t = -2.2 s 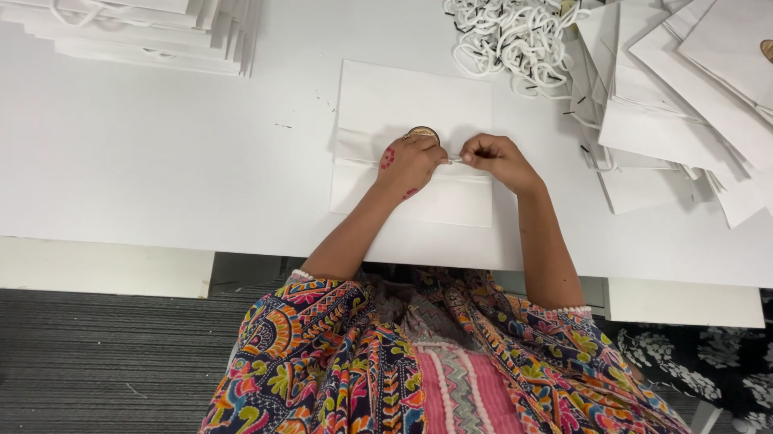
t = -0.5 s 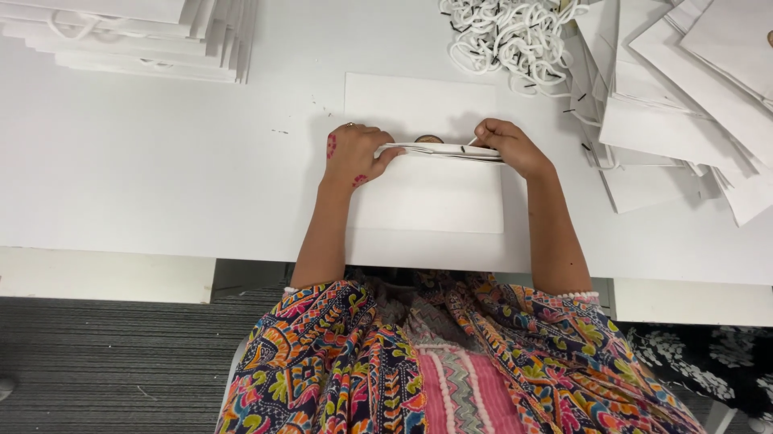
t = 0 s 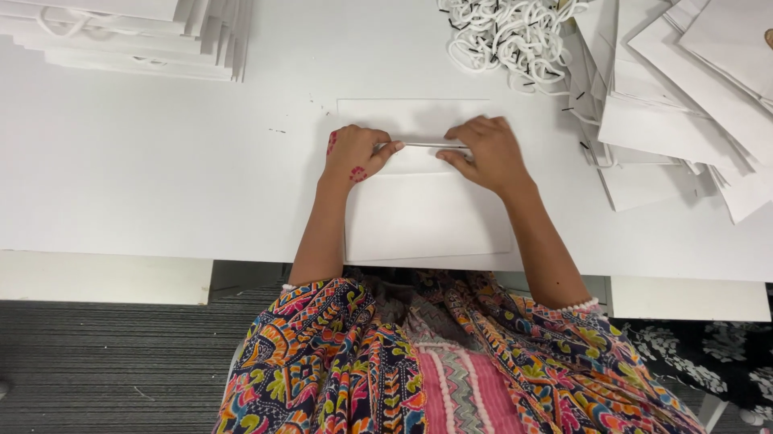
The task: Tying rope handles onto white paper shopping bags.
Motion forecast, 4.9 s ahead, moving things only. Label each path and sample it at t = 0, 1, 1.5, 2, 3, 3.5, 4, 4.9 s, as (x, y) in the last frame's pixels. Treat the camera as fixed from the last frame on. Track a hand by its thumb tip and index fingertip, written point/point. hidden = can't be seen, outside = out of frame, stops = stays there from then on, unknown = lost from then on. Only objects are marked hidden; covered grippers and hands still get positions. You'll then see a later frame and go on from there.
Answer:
white rope handle with black tips: hidden hidden (493, 71) (431, 131) (368, 108) (365, 111) (366, 113) (436, 104)
left hand: (405, 144)/(385, 152) (433, 156)/(417, 117) (435, 160)/(417, 117) (422, 144)/(418, 129) (381, 108)/(386, 113) (371, 112)/(380, 114) (367, 112)/(368, 108) (382, 121)/(385, 119)
right hand: (439, 151)/(453, 132) (434, 120)/(452, 91) (489, 82)/(489, 79) (439, 130)/(439, 131) (477, 107)/(474, 103) (394, 137)/(391, 118) (409, 102)/(408, 103) (414, 127)/(410, 119)

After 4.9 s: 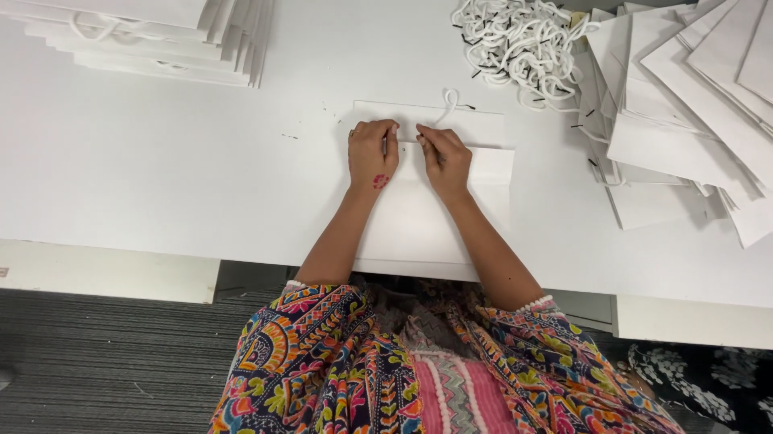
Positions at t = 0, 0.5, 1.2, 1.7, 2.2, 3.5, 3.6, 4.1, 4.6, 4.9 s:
white paper bag with round logo: (431, 188) (431, 185) (434, 184) (431, 184) (431, 184) (431, 168) stops
white rope handle with black tips: (444, 113) (437, 114) (432, 118) (431, 113) (430, 113) (451, 113) (453, 115) (444, 180) (474, 174) (463, 160)
left hand: (391, 128)/(394, 127) (413, 169)/(399, 137) (405, 161)/(402, 139) (410, 160)/(400, 143) (408, 157)/(400, 145) (403, 152)/(403, 128) (405, 150)/(405, 131) (404, 149)/(406, 131) (397, 168)/(435, 157) (418, 156)/(404, 188)
right hand: (422, 135)/(419, 127) (417, 148)/(416, 142) (410, 151)/(412, 148) (408, 148)/(412, 131) (407, 152)/(408, 141) (428, 142)/(430, 132) (430, 138)/(431, 133) (445, 195)/(435, 194) (510, 175)/(494, 177) (549, 156)/(541, 156)

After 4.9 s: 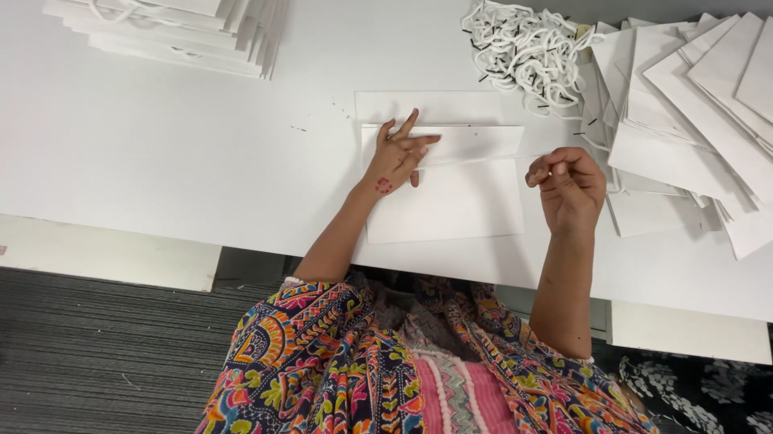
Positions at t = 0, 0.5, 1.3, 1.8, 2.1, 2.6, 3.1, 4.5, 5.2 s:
white rope handle with black tips: (471, 162) (467, 188) (459, 169) (479, 169) (479, 176) (471, 175) (469, 165) (477, 159) (468, 163)
left hand: (425, 156)/(409, 187) (425, 229)/(425, 188) (452, 163)/(448, 127) (469, 154)/(471, 135) (463, 148)/(463, 133) (461, 147)/(463, 133) (461, 145)/(464, 134) (458, 149)/(466, 144) (458, 151)/(464, 145)
right hand: (559, 161)/(551, 161) (526, 146)/(520, 142) (477, 141)/(478, 138) (502, 139)/(502, 141) (483, 147)/(485, 144) (475, 143)/(481, 145) (478, 145)/(479, 143) (472, 151)/(474, 143) (470, 152)/(481, 139)

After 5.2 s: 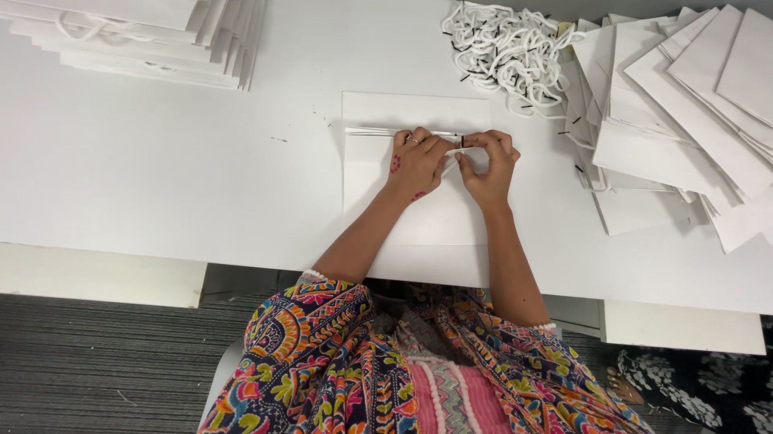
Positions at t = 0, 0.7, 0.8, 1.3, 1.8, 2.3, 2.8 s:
white paper bag with round logo: (418, 169) (417, 170) (417, 170) (407, 162) (404, 156) stops
white rope handle with black tips: (448, 169) (439, 189) (439, 191) (432, 172) stops
left hand: (445, 155)/(451, 150) (442, 156)/(451, 146) (443, 155)/(451, 146) (433, 141)/(436, 138) (417, 156)/(417, 149) (412, 157)/(409, 155) (423, 198)/(416, 191)
right hand: (457, 156)/(467, 143) (455, 171)/(462, 177) (461, 176)/(466, 179) (469, 161)/(480, 170) (463, 147)/(472, 162) (457, 148)/(473, 165) (448, 154)/(467, 158)

